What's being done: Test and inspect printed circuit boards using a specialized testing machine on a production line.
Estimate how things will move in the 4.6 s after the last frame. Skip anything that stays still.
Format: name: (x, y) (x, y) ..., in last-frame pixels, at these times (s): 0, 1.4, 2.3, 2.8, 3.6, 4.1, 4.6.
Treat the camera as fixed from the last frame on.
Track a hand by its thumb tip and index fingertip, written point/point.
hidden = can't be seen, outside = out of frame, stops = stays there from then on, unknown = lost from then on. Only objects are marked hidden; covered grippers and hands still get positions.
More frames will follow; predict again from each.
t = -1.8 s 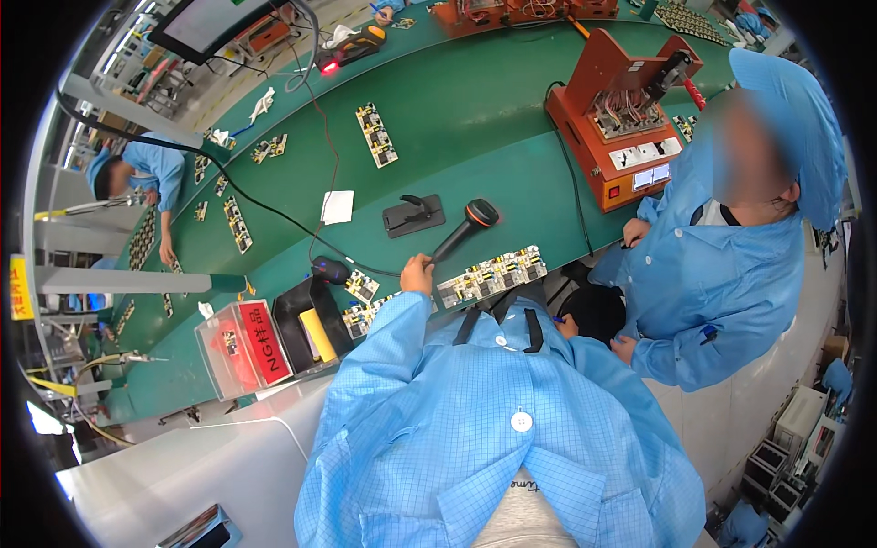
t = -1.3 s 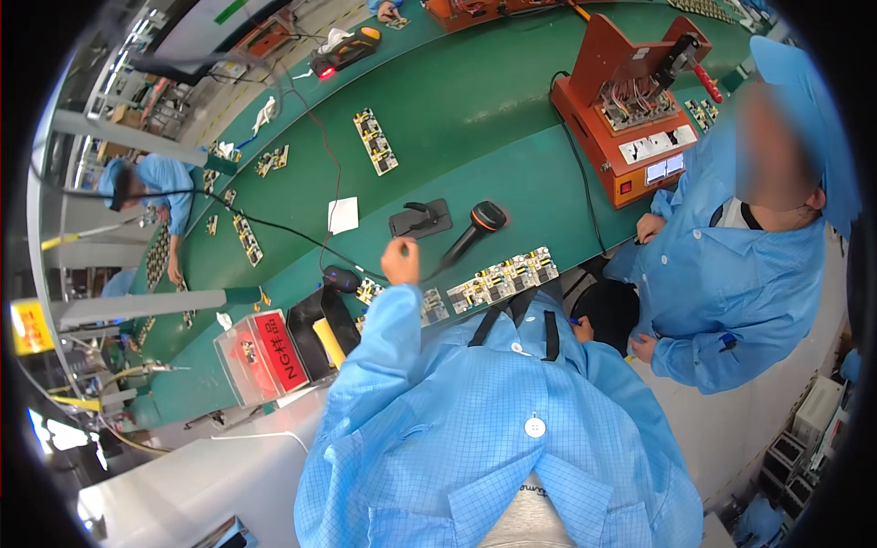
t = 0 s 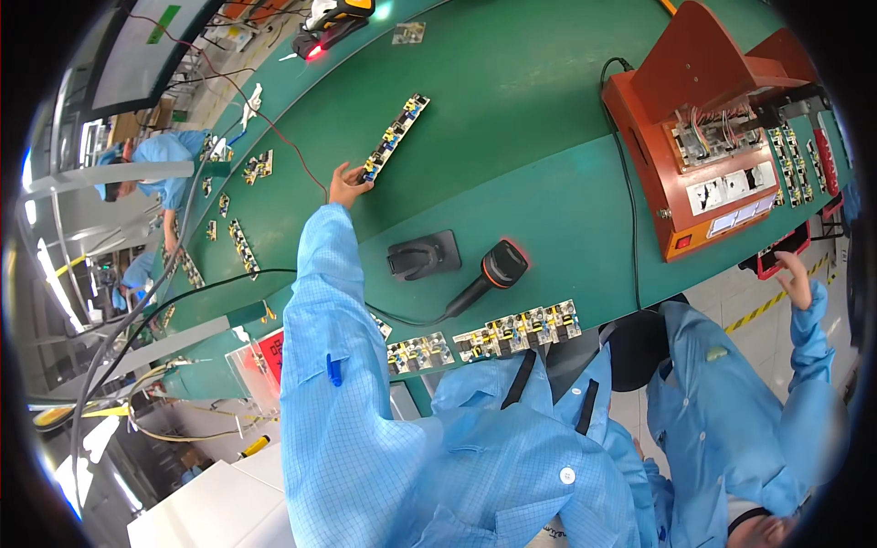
blue pen: hidden hidden hidden (812, 163) (828, 168) (823, 155) (800, 145)
long circuit board strip: (395, 137) (364, 164) stops
red-handled tester clamp lever: (826, 158) (826, 158) (826, 158) (802, 143) (814, 125) (820, 119) hidden
left hand: (371, 183)/(347, 163) (444, 198)/(424, 169) (533, 243)/(511, 197) (630, 336)/(621, 312) (622, 271)/(598, 266) unknown
right hand: (790, 271)/(788, 249) (600, 373)/(604, 374) unknown

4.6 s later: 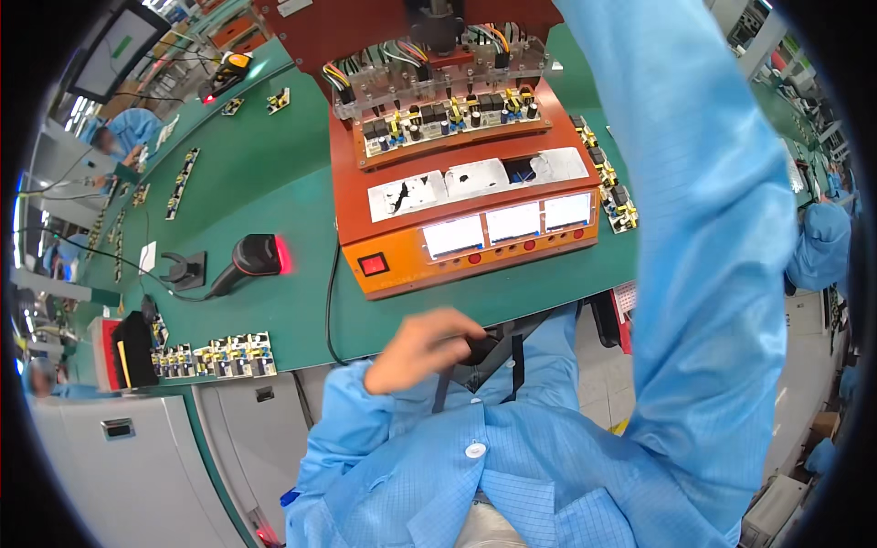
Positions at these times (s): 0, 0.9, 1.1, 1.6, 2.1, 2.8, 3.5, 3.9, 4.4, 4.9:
blue pen: (562, 72) (575, 127) (605, 286) (598, 298) (670, 282) (650, 279) (649, 232) (642, 210) (649, 232) (657, 264)
long circuit board strip: (451, 122) (457, 114) (466, 244) (476, 296) stops
long circuit board strip: (642, 170) (642, 170) (642, 170) (642, 170) (642, 170) (642, 170) (642, 170) (630, 161) (646, 177) (572, 208)
left hand: (464, 348)/(474, 332) (372, 177)/(358, 154) (379, 323)/(342, 278) (417, 356)/(391, 344) (426, 336)/(421, 324) (336, 349)/(326, 348) (351, 340)/(348, 334) (364, 382)/(357, 374) (424, 377)/(411, 356) (423, 304)/(425, 264)

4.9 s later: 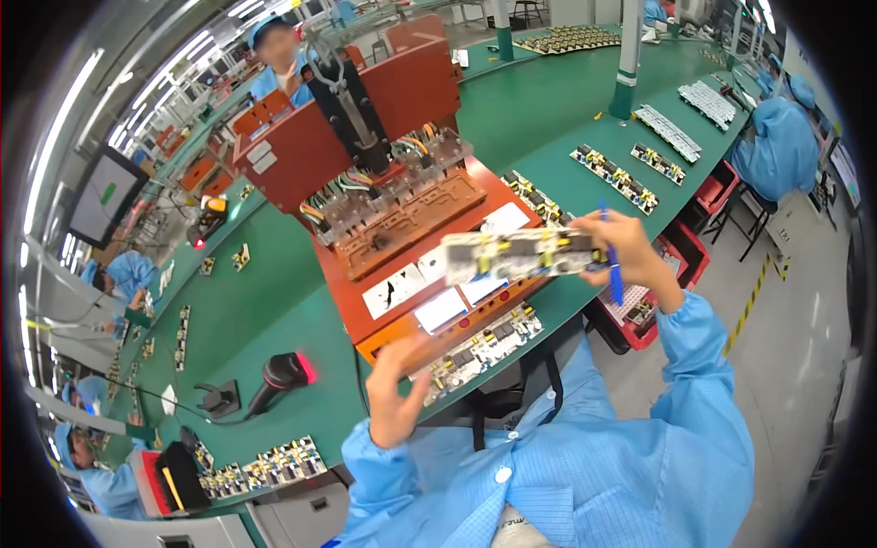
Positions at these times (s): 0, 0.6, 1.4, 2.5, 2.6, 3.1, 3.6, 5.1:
black and orange barcode scanner: (278, 377) (278, 377) (278, 377) (276, 374) (279, 365) (392, 392) (432, 361) (304, 374)
blue pen: (612, 263) (540, 240) (501, 201) (476, 168) (550, 199) (609, 291) (615, 308) (532, 332)
long circuit board strip: (528, 253) (448, 262) (403, 217) (412, 226) stops
left hand: (429, 371)/(420, 340) (400, 328)/(363, 305) (355, 295)/(341, 282) (263, 389)/(255, 367) (269, 385)/(258, 361) (355, 409)/(362, 380) (393, 382)/(402, 349) (304, 405)/(279, 384)
right hand: (588, 267)/(576, 221) (518, 247)/(508, 197) (493, 191)/(503, 184) (419, 158)/(424, 167) (490, 181)/(504, 161) (623, 279)/(580, 286) (623, 293)/(577, 306) (505, 341)/(521, 337)

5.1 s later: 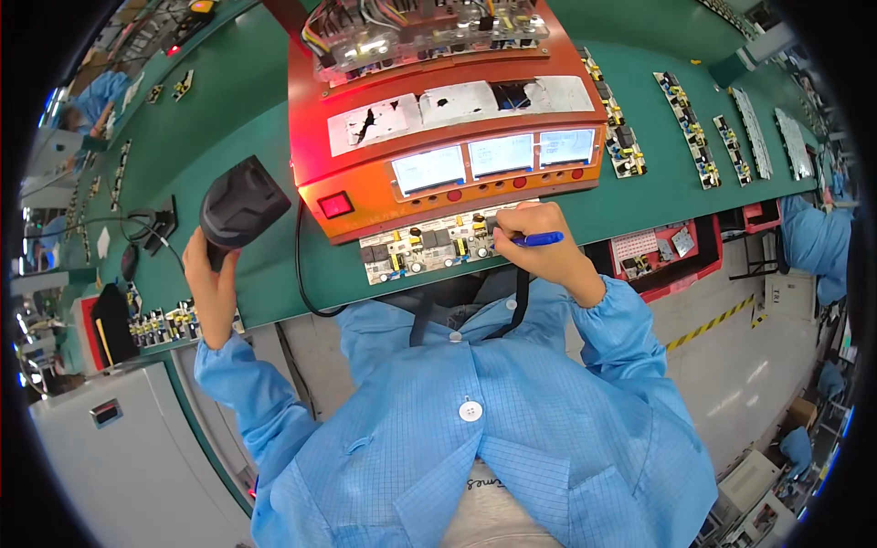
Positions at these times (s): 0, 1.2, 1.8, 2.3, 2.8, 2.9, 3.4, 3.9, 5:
black and orange barcode scanner: (240, 208) (240, 158) (229, 170) (229, 170) (229, 170) (229, 170) (208, 175) hidden (197, 188)
black scanner stand: (158, 225) (158, 225) (158, 225) (158, 225) (158, 225) (158, 225) (158, 225) (158, 225) (203, 219)
blue pen: (534, 240) (401, 265) (596, 240) (632, 251) (645, 260) (637, 261) (483, 259) (195, 256) (244, 183)
long circuit board strip: (445, 244) (445, 244) (456, 241) (420, 266) (193, 61) (209, 71) (203, 95) stops
left hand: (231, 250)/(206, 221) (238, 189)/(219, 177) (405, 295)/(384, 248) (363, 327)/(345, 314) (195, 109)/(167, 132) (197, 108)/(170, 134) (210, 210)/(199, 188) unknown
right hand: (497, 235)/(519, 239) (368, 272)/(388, 266) (576, 204)/(555, 221) (632, 215)/(605, 223) (650, 230)/(622, 233) (641, 230)/(613, 237) (460, 231)/(454, 229) (182, 275)/(182, 260) (236, 197)/(236, 163)

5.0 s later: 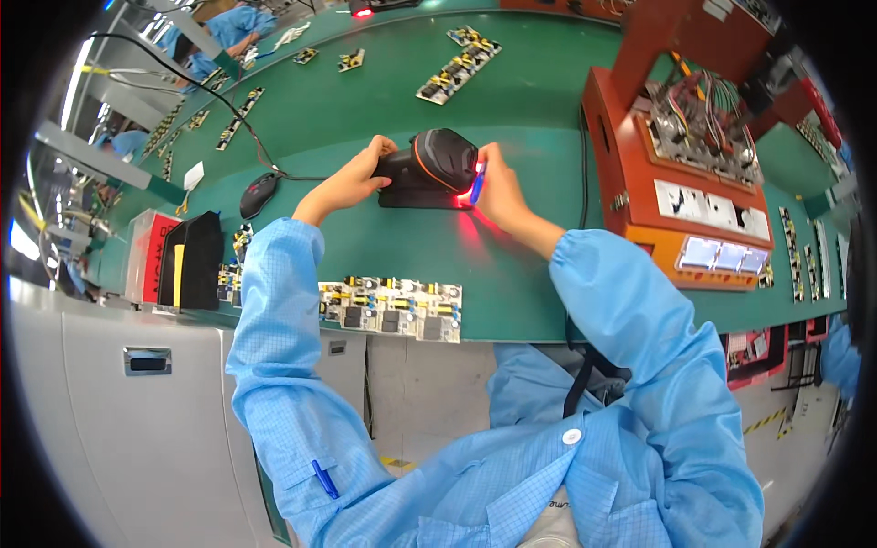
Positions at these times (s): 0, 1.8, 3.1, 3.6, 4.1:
blue pen: (478, 184) hidden (717, 368) (746, 247) (794, 293)
long circuit board strip: (702, 164) (702, 164) (664, 317) (674, 311) (674, 311)
small single circuit board: (763, 274) (763, 274) (763, 274) (777, 271) (793, 267)
left hand: (388, 183)/(394, 151) (628, 259)/(647, 220) (595, 358)/(589, 347) (639, 323)/(638, 305) (635, 280)/(636, 265)

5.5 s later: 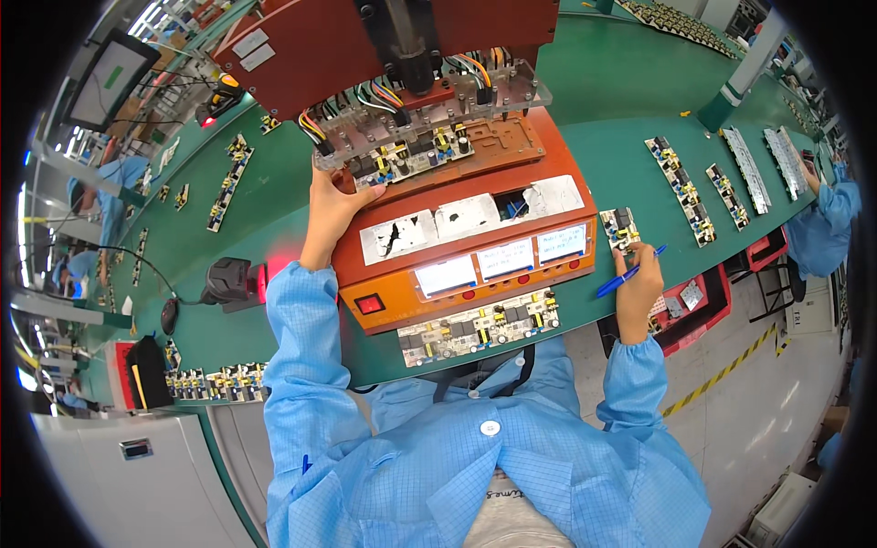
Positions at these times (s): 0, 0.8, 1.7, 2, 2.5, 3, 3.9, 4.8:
blue pen: (628, 274) (595, 153) (641, 225) (653, 283) (610, 294) (512, 357) (452, 345) (495, 306)
small single circuit board: (621, 230) (528, 125) (495, 142) stops
left hand: (380, 185)/(348, 166) (307, 249)/(284, 231) unknown
right hand: (622, 253)/(635, 252) (556, 131)/(589, 138) (610, 185)/(632, 210) (640, 249)/(636, 263) (572, 272)/(562, 274) (475, 338)/(476, 336) (420, 338)/(420, 335) (450, 313)/(474, 318)

